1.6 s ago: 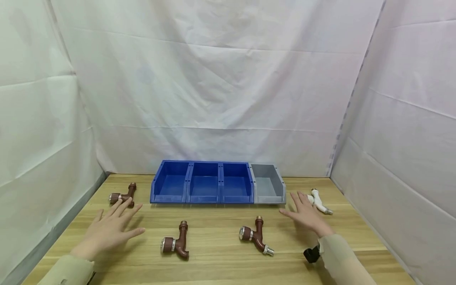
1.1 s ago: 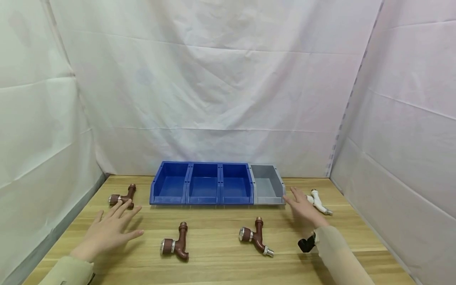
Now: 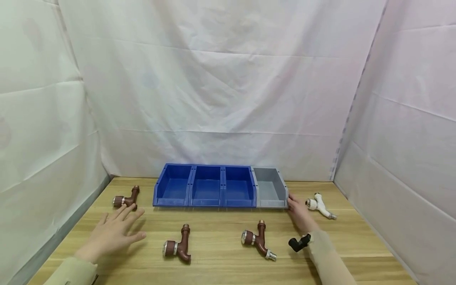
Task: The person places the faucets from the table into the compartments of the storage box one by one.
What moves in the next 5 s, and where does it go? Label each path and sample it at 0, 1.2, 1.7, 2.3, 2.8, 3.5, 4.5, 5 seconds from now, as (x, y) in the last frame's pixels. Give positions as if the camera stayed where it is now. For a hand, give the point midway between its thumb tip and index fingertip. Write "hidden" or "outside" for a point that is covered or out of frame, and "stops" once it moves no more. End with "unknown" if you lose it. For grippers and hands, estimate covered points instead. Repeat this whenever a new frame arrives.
left hand: (143, 223) (144, 219) (143, 208) (141, 200) (138, 196) (137, 199) (138, 201) (137, 204)

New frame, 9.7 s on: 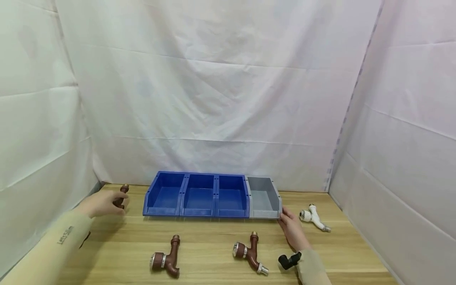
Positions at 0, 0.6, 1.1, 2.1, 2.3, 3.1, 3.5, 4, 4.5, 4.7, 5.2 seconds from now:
brown faucet with silver-trimmed knob: (118, 199) (116, 199) (117, 198) (115, 197) (115, 197) (115, 195) (117, 194) (120, 191) (122, 188) (122, 187) (127, 184)
left hand: (124, 208) (122, 208) (124, 208) (123, 206) (122, 207) (122, 205) (125, 204) (127, 201) (130, 197) (131, 196) (136, 192)

